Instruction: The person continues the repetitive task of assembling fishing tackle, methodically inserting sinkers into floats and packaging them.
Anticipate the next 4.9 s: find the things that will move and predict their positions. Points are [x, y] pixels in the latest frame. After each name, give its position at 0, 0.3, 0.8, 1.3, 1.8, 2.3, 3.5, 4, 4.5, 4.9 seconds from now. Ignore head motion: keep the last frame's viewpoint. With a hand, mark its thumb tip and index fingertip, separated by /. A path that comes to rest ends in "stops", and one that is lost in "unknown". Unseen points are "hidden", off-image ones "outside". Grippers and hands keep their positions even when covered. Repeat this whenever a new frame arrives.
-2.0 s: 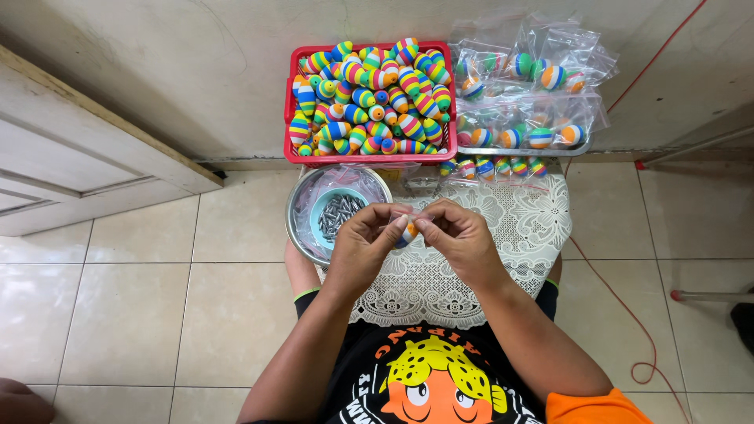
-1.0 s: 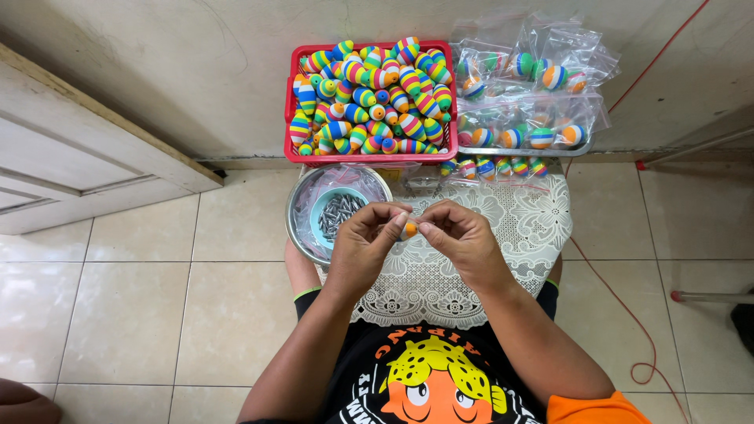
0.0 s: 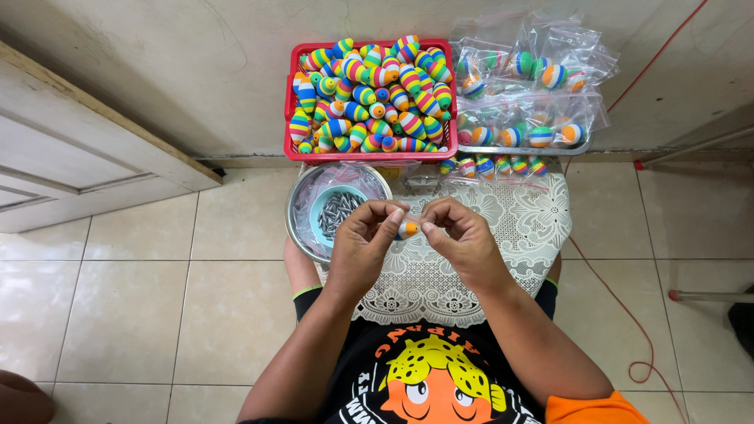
bagged float with orange, white and blue stripes: [404, 228] [409, 231] [410, 234] [402, 236] [421, 255] [450, 261] [422, 177] stops
left hand: [402, 214]/[404, 217] [408, 218]/[408, 220] [411, 221]/[410, 224] [395, 221]/[397, 227] [417, 246]/[416, 250] [449, 271]/[435, 247] [430, 413]/[437, 365] [417, 354]/[418, 324] [423, 326]/[424, 301] [373, 252]/[372, 244]
right hand: [421, 227]/[423, 228] [415, 227]/[417, 226] [414, 229]/[415, 230] [421, 236]/[421, 238] [436, 266]/[436, 257] [462, 263]/[461, 263] [428, 201]/[427, 191] [425, 220]/[429, 199] [422, 246]/[423, 228] [413, 247]/[413, 229]

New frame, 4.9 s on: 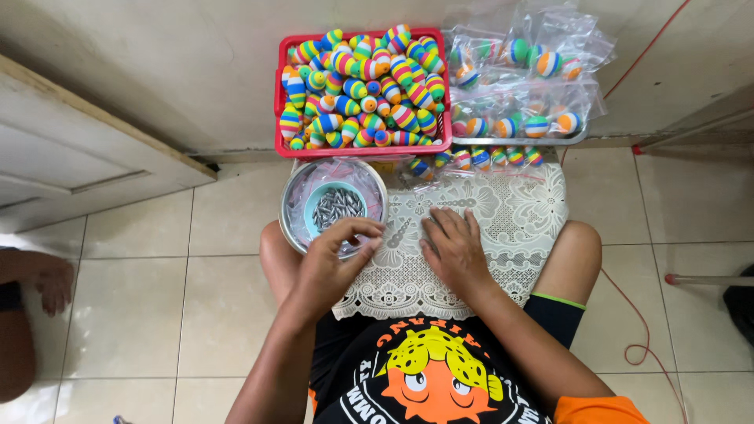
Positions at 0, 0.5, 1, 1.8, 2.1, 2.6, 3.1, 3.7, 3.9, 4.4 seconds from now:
small clear zip bag: hidden hidden [314, 210] [303, 189] [350, 200] [389, 196] [397, 198] [413, 217] [414, 219] [423, 227]
left hand: [384, 245]/[384, 237] [370, 236]/[357, 218] [328, 227]/[311, 212] [293, 199]/[292, 201] [327, 193]/[330, 194] [369, 189]/[374, 188] [373, 194]/[363, 175] [433, 239]/[421, 185] [434, 237]/[430, 198] [435, 231]/[433, 211]
right hand: [421, 239]/[422, 222] [433, 213]/[435, 204] [394, 194]/[395, 181] [397, 200]/[399, 192] [404, 197]/[394, 191] [406, 195]/[399, 198] [416, 200]/[412, 202] [429, 202]/[423, 217] [430, 205]/[430, 225] [452, 197]/[433, 216]

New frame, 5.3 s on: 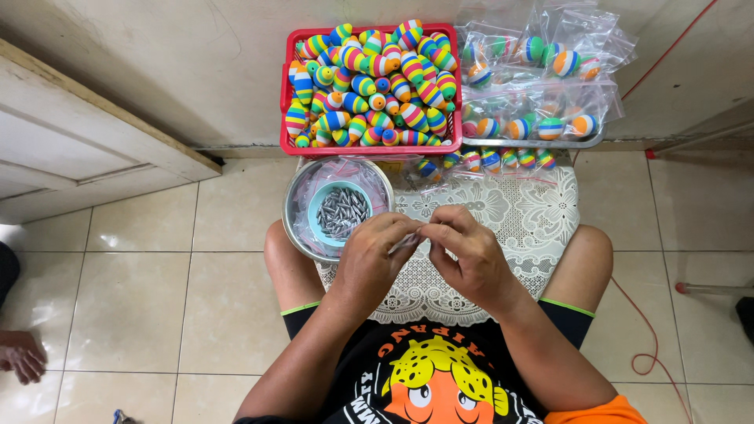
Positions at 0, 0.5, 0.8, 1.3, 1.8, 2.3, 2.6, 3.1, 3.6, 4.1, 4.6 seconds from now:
small clear zip bag: [408, 240] [413, 237] [423, 230] [420, 232] [423, 230] [411, 227] [412, 230] [412, 230] [408, 232] [399, 231] [393, 221]
left hand: [424, 234]/[428, 227] [421, 243]/[427, 236] [414, 236]/[425, 236] [408, 230]/[390, 187] [440, 249]/[435, 205] [432, 244]/[421, 200] [434, 243]/[428, 204] [430, 241]/[429, 206] [427, 242]/[426, 206] [422, 242]/[416, 205] [413, 231]/[405, 197]
right hand: [434, 234]/[416, 232] [421, 241]/[420, 239] [425, 241]/[428, 238] [440, 225]/[437, 239] [429, 238]/[428, 242] [422, 249]/[420, 234] [422, 240]/[422, 222] [419, 237]/[420, 231] [415, 240]/[410, 229] [410, 247]/[401, 232] [415, 236]/[400, 224]

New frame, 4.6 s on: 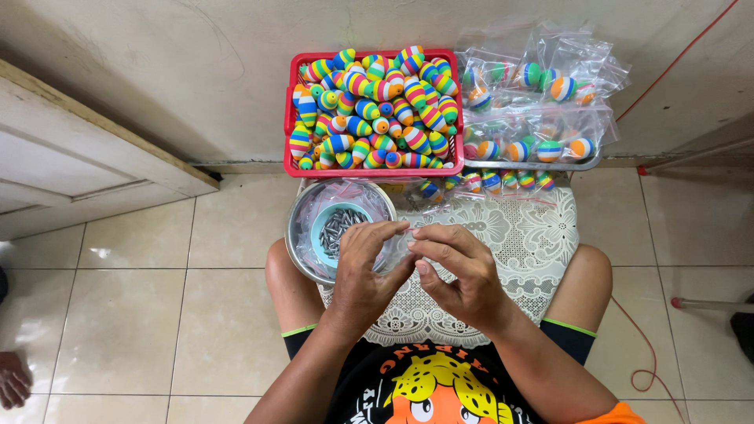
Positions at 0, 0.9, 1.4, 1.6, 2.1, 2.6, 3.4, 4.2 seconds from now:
small clear zip bag: [398, 245] [377, 250] [379, 234] [372, 221] [381, 223] [389, 231] [400, 223] [400, 234]
rainbow striped float with green tip: [356, 84] [372, 86] [380, 88] [399, 146] [410, 213] [404, 225] [393, 225] [394, 242]
left hand: [417, 254]/[409, 220] [399, 262]/[379, 229] [395, 248]/[377, 215] [390, 231]/[368, 194] [408, 233]/[389, 196] [416, 239]/[403, 200] [413, 242]/[389, 198] [406, 239]/[401, 223]
right hand: [420, 261]/[405, 248] [357, 94]/[347, 72] [387, 103]/[379, 79] [410, 164]/[406, 133] [416, 224]/[419, 196] [411, 236]/[412, 211] [420, 227]/[412, 226] [421, 234]/[416, 237]

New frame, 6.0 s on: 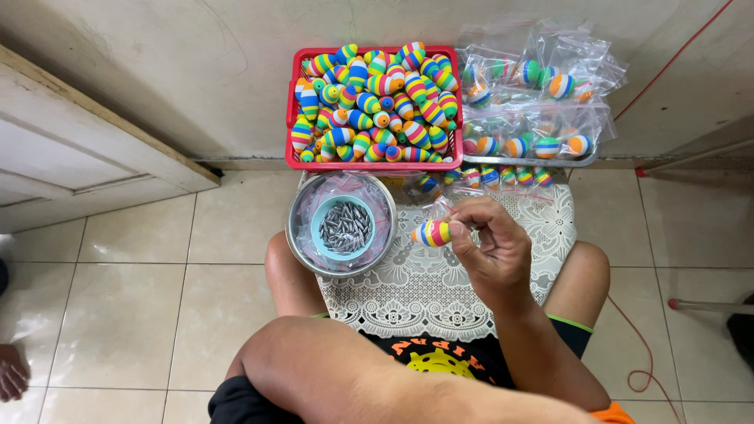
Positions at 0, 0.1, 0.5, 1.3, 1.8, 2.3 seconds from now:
left hand: [345, 375]/[530, 374] [322, 282]/[458, 247] [427, 218]/[422, 181] [430, 215]/[432, 218] stops
right hand: [454, 229]/[454, 227] [453, 225]/[454, 223] [451, 227]/[451, 222] [439, 225]/[441, 222] [435, 227]/[436, 224] [435, 229]/[438, 229]

